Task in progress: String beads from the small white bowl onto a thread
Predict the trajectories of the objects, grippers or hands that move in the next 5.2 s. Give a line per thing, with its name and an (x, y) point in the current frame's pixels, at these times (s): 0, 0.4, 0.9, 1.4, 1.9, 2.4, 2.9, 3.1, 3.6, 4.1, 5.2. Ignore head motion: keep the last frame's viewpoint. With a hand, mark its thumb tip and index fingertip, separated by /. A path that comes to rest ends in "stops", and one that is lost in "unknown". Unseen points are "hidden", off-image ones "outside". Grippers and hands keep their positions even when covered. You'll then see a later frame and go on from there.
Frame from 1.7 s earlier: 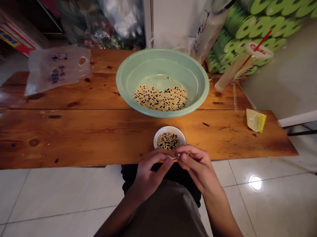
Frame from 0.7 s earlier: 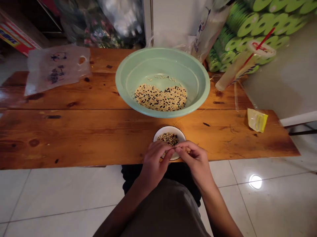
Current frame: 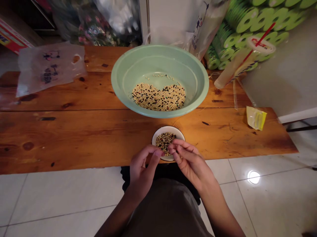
thin thread strung with beads: (178, 155) (176, 151) (176, 150) (173, 145) (171, 140) (168, 143) (168, 145) (170, 144) (173, 144) (171, 147) (171, 149)
left hand: (159, 151)/(163, 156) (157, 151)/(162, 156) (156, 150)/(160, 155) (155, 145)/(159, 151) (149, 145)/(152, 151) (149, 147)/(154, 153) (162, 149)/(166, 153) (162, 148)/(167, 150) (164, 147)/(169, 151) (165, 148)/(167, 155) (165, 151)/(169, 154)
right hand: (176, 147)/(175, 142) (177, 157)/(171, 138) (176, 141)/(170, 142) (176, 146)/(169, 138) (172, 140)/(165, 136) (169, 142)/(164, 140) (170, 144)/(168, 143) (172, 143)/(170, 142) (174, 141)/(169, 141) (173, 144)/(167, 145) (173, 146)/(167, 147)

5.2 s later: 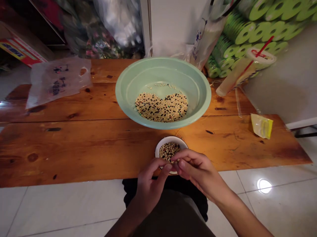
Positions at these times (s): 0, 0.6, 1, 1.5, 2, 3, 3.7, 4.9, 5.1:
thin thread strung with beads: (175, 163) (182, 160) (187, 155) (183, 160) (186, 169) (187, 173) (190, 173) (188, 158) (188, 158)
left hand: (169, 165)/(173, 168) (171, 163)/(174, 169) (173, 160)/(174, 154) (170, 160)/(172, 164) (170, 176)/(177, 174) (171, 179)/(177, 180) (172, 178)/(176, 181) (176, 163)/(179, 157) (174, 161)/(176, 164)
right hand: (178, 161)/(172, 161) (178, 158)/(176, 160) (186, 153)/(184, 155) (184, 157)/(179, 157) (188, 170)/(180, 167) (187, 173)/(179, 172) (187, 174)/(178, 171) (187, 159)/(185, 159) (184, 158)/(183, 156)

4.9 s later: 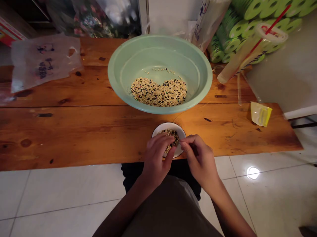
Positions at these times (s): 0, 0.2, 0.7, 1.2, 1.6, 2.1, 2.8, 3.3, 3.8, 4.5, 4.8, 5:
thin thread strung with beads: (184, 143) (185, 142) (179, 145) (179, 147) (179, 150) (183, 147) (183, 144) (182, 147) (183, 147) (186, 149) stops
left hand: (173, 147)/(176, 142) (170, 146)/(172, 149) (165, 152)/(169, 155) (167, 152)/(171, 153) (168, 152)/(172, 155) (169, 149)/(171, 151) (164, 145)/(166, 145) (165, 151)/(169, 150) (168, 155)/(172, 151) (169, 156)/(173, 153) stops
right hand: (183, 143)/(181, 144) (180, 143)/(179, 141) (182, 143)/(180, 141) (182, 147)/(181, 145) (178, 151)/(177, 147) (176, 147)/(175, 147) (181, 144)/(176, 137) (181, 144)/(180, 147) (181, 147)/(180, 145) (182, 149)/(181, 147) (180, 149)/(179, 147) (179, 150)/(178, 147)

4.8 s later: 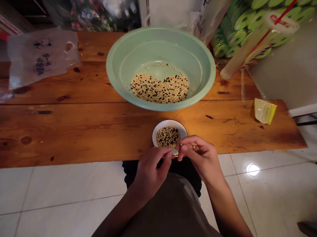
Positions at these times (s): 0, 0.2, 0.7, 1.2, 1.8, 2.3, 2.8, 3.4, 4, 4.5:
thin thread strung with beads: (188, 146) (188, 147) (184, 147) (184, 146) (186, 141) (185, 146) (183, 147) (183, 150) stops
left hand: (170, 154)/(174, 151) (170, 155)/(174, 151) (170, 152)/(173, 149) (169, 147)/(170, 151) (169, 151)/(168, 159) (171, 151)/(173, 159) (170, 150)/(171, 158) (170, 152)/(171, 159) (171, 154)/(173, 161) (171, 155)/(172, 162)
right hand: (182, 147)/(180, 144) (181, 148)/(179, 145) (177, 146)/(177, 148) (176, 144)/(176, 146) (185, 140)/(185, 142) (184, 147)/(183, 145) (181, 149)/(180, 145) (181, 152)/(181, 149) stops

